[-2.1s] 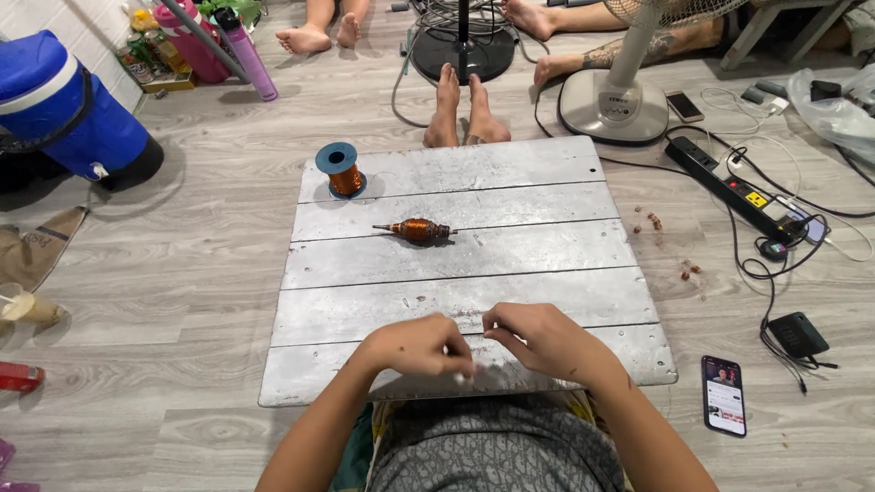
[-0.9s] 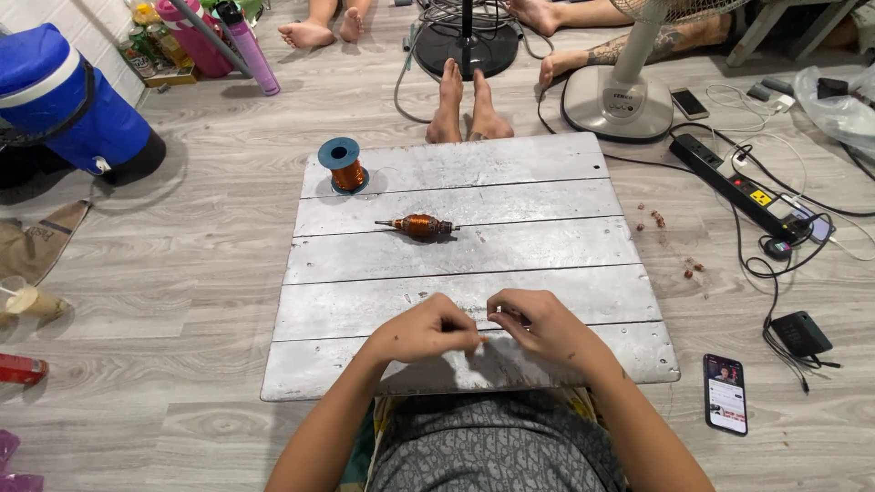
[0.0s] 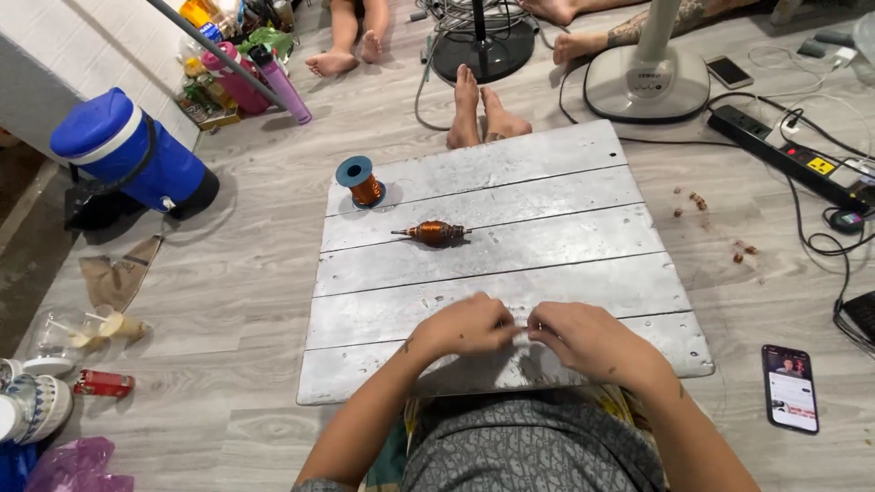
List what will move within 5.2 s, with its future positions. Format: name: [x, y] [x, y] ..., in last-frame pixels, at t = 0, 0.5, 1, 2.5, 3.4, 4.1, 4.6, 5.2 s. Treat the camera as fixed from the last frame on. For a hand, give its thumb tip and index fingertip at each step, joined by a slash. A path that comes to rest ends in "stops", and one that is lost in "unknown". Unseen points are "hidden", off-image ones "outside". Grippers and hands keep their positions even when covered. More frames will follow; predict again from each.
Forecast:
thin metal rod wound with copper wire: [518, 331] [521, 310] [521, 314] [506, 300] [527, 365] [517, 350] [504, 384] [495, 313]
left hand: [512, 332]/[498, 347] [520, 315]/[516, 332] [510, 318]/[508, 331] [497, 308]/[494, 308] [512, 363]/[517, 381] [503, 357]/[506, 371] [506, 383]/[504, 403] [491, 314]/[494, 333]
right hand: [539, 332]/[537, 332] [541, 310]/[535, 317] [545, 326]/[540, 338] [536, 321]/[529, 319] [535, 328]/[535, 331] [530, 347]/[528, 343] [521, 341]/[522, 343] [517, 303]/[519, 306]

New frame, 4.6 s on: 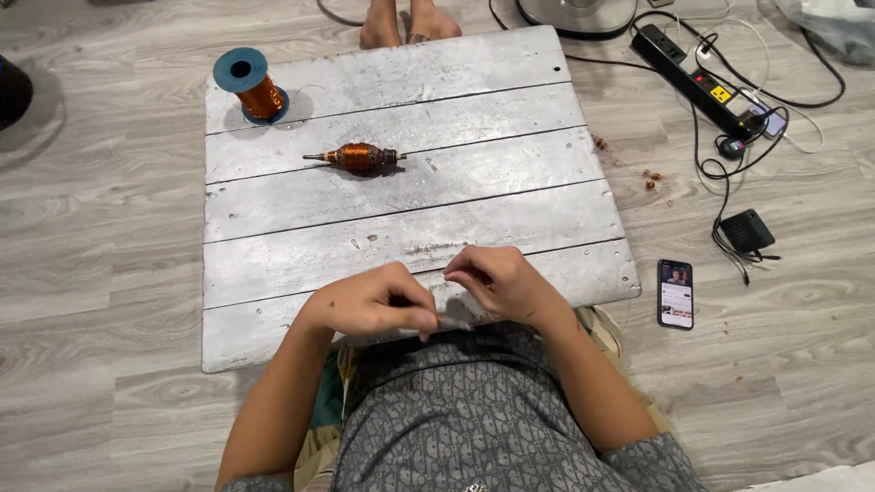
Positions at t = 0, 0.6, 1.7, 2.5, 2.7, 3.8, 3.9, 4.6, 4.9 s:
thin metal rod wound with copper wire: [435, 318] [424, 243] [463, 191] [462, 115] [423, 76] [415, 170] [422, 187] [406, 148] [425, 179]
left hand: [437, 317]/[435, 337] [420, 245]/[424, 266] [465, 191]/[460, 224] [467, 123]/[460, 163] [427, 85]/[429, 127] [414, 180]/[414, 184] [415, 195]/[416, 202] [401, 152]/[389, 157] [421, 177]/[414, 181]
right hand: [451, 270]/[451, 272] [446, 230]/[448, 233] [620, 283]/[610, 284] [735, 47]/[756, 74] [706, 28]/[722, 55] [430, 172]/[430, 178] [428, 179]/[429, 183] [431, 170]/[428, 169] [435, 161]/[430, 157]

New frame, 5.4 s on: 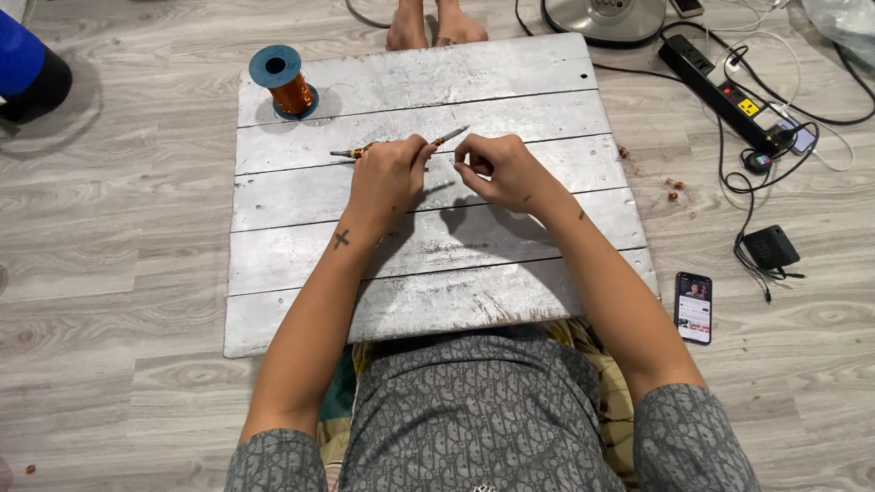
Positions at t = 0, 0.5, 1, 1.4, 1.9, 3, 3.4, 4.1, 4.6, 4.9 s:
thin metal rod wound with copper wire: [437, 142] [464, 191] [438, 145] [456, 187] [433, 139] [445, 150] [462, 192] [455, 184] [428, 150] [447, 190]
left hand: [433, 145]/[423, 156] [461, 182]/[459, 190] [434, 151]/[429, 164] [450, 183]/[447, 200] [427, 145]/[422, 171] [434, 158]/[437, 156] [449, 195]/[449, 192] [441, 185]/[450, 189] [418, 159]/[422, 167] [434, 192]/[440, 202]
right hand: [462, 167]/[459, 166] [470, 162]/[473, 161] [464, 171]/[464, 171] [465, 166]/[466, 164] [460, 167]/[460, 173] [458, 170]/[455, 169] [466, 166]/[468, 167] [465, 162]/[463, 160] [448, 180]/[445, 179] [456, 169]/[453, 169]

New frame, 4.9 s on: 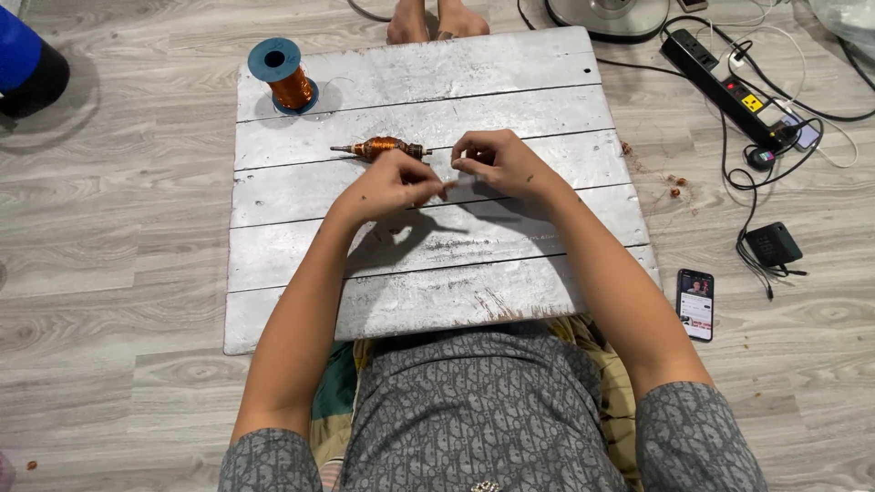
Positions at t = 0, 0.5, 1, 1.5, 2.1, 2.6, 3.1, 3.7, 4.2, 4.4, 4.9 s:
thin metal rod wound with copper wire: [448, 184] [437, 143] [452, 185] [434, 138] [447, 154] [459, 191] [435, 146] [436, 153] [447, 184] [433, 149] [437, 147]
left hand: [435, 187]/[441, 197] [428, 156]/[432, 162] [441, 192]/[445, 191] [426, 145]/[427, 143] [439, 162]/[440, 163] [453, 187]/[457, 195] [431, 150]/[430, 167] [430, 159]/[427, 172] [440, 185]/[435, 196] [432, 154]/[423, 177] [432, 154]/[422, 170]

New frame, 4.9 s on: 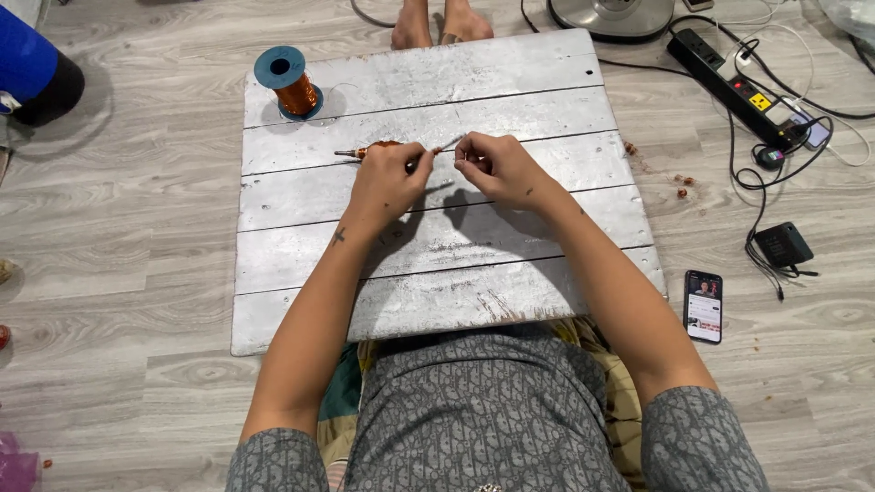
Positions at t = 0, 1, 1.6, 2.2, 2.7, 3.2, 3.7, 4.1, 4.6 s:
thin metal rod wound with copper wire: [437, 150] [450, 180] [445, 173] [456, 188] [456, 170] [449, 194] [445, 208] [464, 263] [462, 213]
left hand: [433, 157]/[424, 173] [441, 178]/[435, 193] [437, 176]/[435, 184] [446, 186]/[450, 189] [447, 170]/[446, 188] [439, 196]/[439, 215] [436, 216]/[432, 223] [452, 260]/[452, 266] [458, 212]/[449, 218]
right hand: [461, 162]/[460, 163] [463, 152]/[463, 149] [462, 163]/[463, 162] [469, 161]/[467, 157] [478, 172]/[481, 172] [474, 222]/[475, 223] [470, 242]/[467, 242] [486, 226]/[483, 224] [477, 234]/[475, 233]

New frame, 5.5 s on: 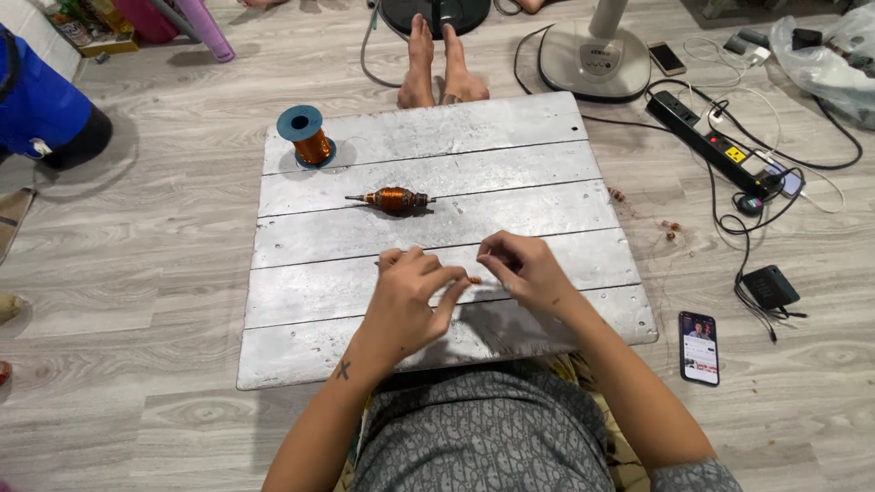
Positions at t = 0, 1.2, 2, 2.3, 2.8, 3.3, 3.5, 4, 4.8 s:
thin metal rod wound with copper wire: [473, 280] [444, 236] [459, 248] [466, 268] [461, 238] [462, 219] [474, 220] [459, 220] [444, 208]
left hand: [468, 279]/[464, 279] [440, 239]/[435, 239] [458, 250]/[454, 252] [459, 270]/[454, 271] [456, 241]/[451, 244] [460, 220]/[449, 222] [468, 223]/[461, 226] [452, 225]/[448, 227] [441, 213]/[440, 212]
right hand: [481, 260]/[479, 258] [470, 282]/[463, 282] [471, 279]/[469, 278] [496, 253]/[493, 251] [480, 248]/[475, 239] [487, 266]/[486, 263] [482, 253]/[479, 253] [488, 259]/[486, 257] [490, 243]/[473, 269]

